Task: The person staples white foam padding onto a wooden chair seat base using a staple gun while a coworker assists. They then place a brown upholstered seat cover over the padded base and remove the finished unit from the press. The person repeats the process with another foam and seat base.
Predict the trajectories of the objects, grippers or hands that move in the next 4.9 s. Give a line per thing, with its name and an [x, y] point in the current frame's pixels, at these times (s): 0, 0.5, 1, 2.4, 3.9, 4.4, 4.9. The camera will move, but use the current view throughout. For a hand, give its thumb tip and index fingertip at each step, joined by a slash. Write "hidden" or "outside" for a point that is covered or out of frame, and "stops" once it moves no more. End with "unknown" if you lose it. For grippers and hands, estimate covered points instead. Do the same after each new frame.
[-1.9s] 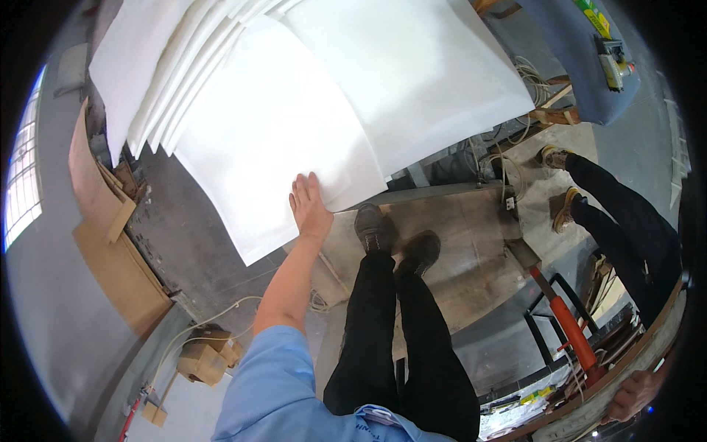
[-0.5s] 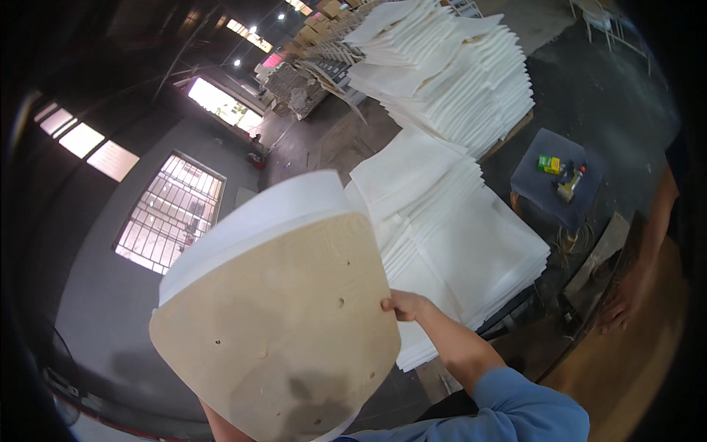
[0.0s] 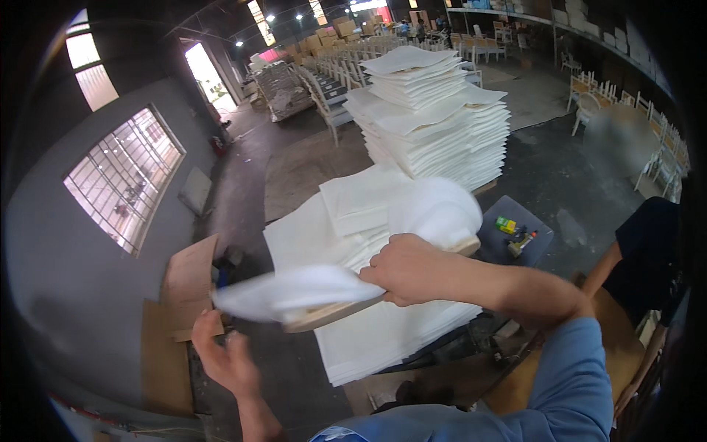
wooden seat base with white foam padding: [353, 282] [469, 198] [448, 145] [594, 374] [582, 383] [576, 380] [574, 379]
brown seat cover with tan underside: [613, 348] [613, 348] [613, 348] [613, 348] [613, 348] [613, 348] [569, 354]
left hand: [239, 331]/[213, 317] [396, 217]/[382, 201] [221, 217]/[247, 198] unknown
right hand: [386, 293]/[385, 280] [456, 147]/[434, 101] [570, 284]/[532, 262] [604, 434]/[607, 415] [585, 438]/[588, 431] [581, 441]/[586, 435] outside/[596, 432]

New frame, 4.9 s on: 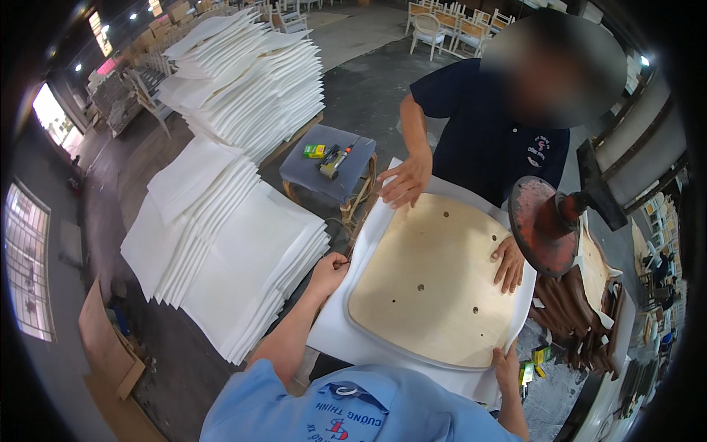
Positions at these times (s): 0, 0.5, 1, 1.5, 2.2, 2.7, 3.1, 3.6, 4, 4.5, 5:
brown seat cover with tan underside: [345, 263] [341, 266] [396, 281] [438, 290] stops
left hand: [351, 261]/[347, 262] [347, 267]/[346, 269] [346, 248]/[343, 249] [345, 243]/[340, 248] [331, 270]/[326, 277] [310, 308]/[328, 311] [367, 327]/[378, 341] [370, 363]/[370, 366] [287, 304]/[289, 305] [355, 260]/[333, 247] [355, 254]/[340, 245]
right hand: [497, 349]/[511, 331] [494, 350]/[509, 333] [511, 319]/[526, 316] [494, 310]/[502, 304] [494, 330]/[517, 321] [502, 373]/[491, 368] [449, 370]/[441, 369] [454, 370]/[445, 368] [508, 361]/[512, 350] [492, 327]/[503, 316] [495, 321]/[506, 312]

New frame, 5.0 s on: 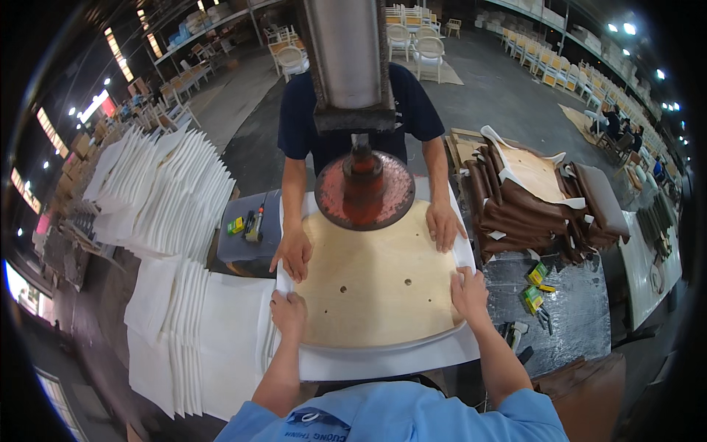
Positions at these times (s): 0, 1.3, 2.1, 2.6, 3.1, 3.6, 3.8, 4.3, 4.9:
left hand: [290, 292]/[277, 291] [293, 291]/[274, 290] [345, 324]/[343, 319] [356, 339]/[340, 338] [346, 335]/[341, 337] [352, 345]/[366, 356] [355, 342]/[368, 357] [351, 343]/[352, 363] [390, 343]/[406, 360]
right hand: [451, 277]/[460, 262] [449, 276]/[452, 262] [412, 310]/[419, 305] [409, 321]/[423, 318] [430, 303]/[433, 307] [387, 341]/[375, 357] [388, 337]/[377, 358] [382, 343]/[380, 366] [426, 330]/[418, 351]

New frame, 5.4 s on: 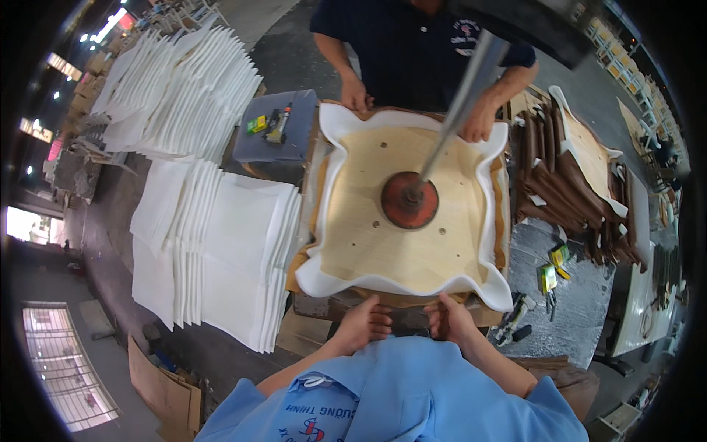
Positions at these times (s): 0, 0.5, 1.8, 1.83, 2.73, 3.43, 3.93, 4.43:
brown seat cover with tan underside: [409, 212] [409, 209] [388, 216] [388, 216] [396, 216] [427, 217] [456, 214] [450, 212]
left hand: [373, 293]/[385, 311] [328, 274]/[338, 291] [288, 290]/[287, 304] [298, 296]/[299, 309] [342, 277]/[351, 301] [366, 289]/[377, 307] [410, 291]/[423, 307] [400, 299]/[414, 313]
right hand: [439, 290]/[424, 309] [383, 277]/[364, 294] [378, 245]/[377, 248] [383, 267]/[384, 270] [408, 292]/[389, 311] [439, 303]/[427, 317] [517, 312]/[526, 316] [518, 317]/[526, 313]

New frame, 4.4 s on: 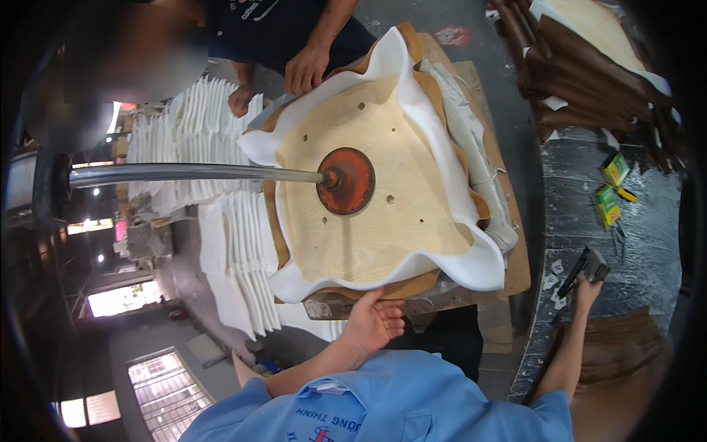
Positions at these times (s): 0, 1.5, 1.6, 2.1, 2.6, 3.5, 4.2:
wooden seat base with white foam padding: [362, 182] [378, 181] [378, 180] [383, 183] [385, 187] [387, 185] [369, 186]
brown seat cover with tan underside: [367, 188] [347, 203] [347, 201] [353, 199] [357, 199] [357, 200] [325, 216]
gray pneumatic staple gun: [588, 269] [481, 284] [482, 282] [482, 256] [480, 257] [480, 248] [470, 251]
left hand: [382, 287]/[398, 301] [444, 259]/[437, 247] [444, 258]/[438, 247] [441, 246]/[438, 242] [442, 250]/[440, 248] [442, 249]/[439, 243] [372, 283]/[369, 274]
right hand: [576, 268]/[588, 258] [449, 299]/[464, 281] [449, 298]/[463, 282] [447, 272]/[460, 262] [446, 271]/[460, 261] [446, 269]/[462, 255] [436, 272]/[452, 251]

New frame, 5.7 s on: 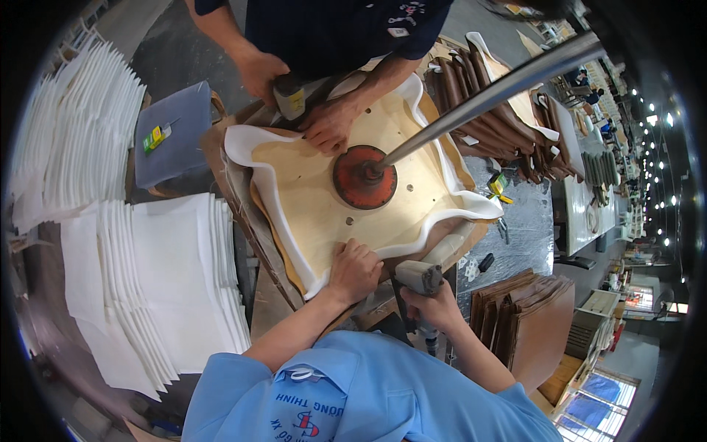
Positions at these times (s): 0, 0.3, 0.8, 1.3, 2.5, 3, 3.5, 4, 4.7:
gray pneumatic staple gun: [416, 281] [412, 273] [408, 273] [410, 272] [464, 239] [456, 223] [455, 223] [455, 229] [459, 227]
left hand: [381, 265]/[374, 264] [382, 263]/[376, 263] [382, 264]/[377, 265] [382, 258]/[375, 260] [427, 235]/[418, 232] [429, 230]/[423, 223] [424, 236]/[419, 233] stops
right hand: [402, 292]/[404, 281] [398, 284]/[401, 276] [393, 282]/[401, 277] [395, 283]/[400, 278] [453, 248]/[453, 240] [449, 237]/[448, 231] [447, 235]/[447, 226] [447, 242]/[447, 235] [447, 240]/[449, 232]

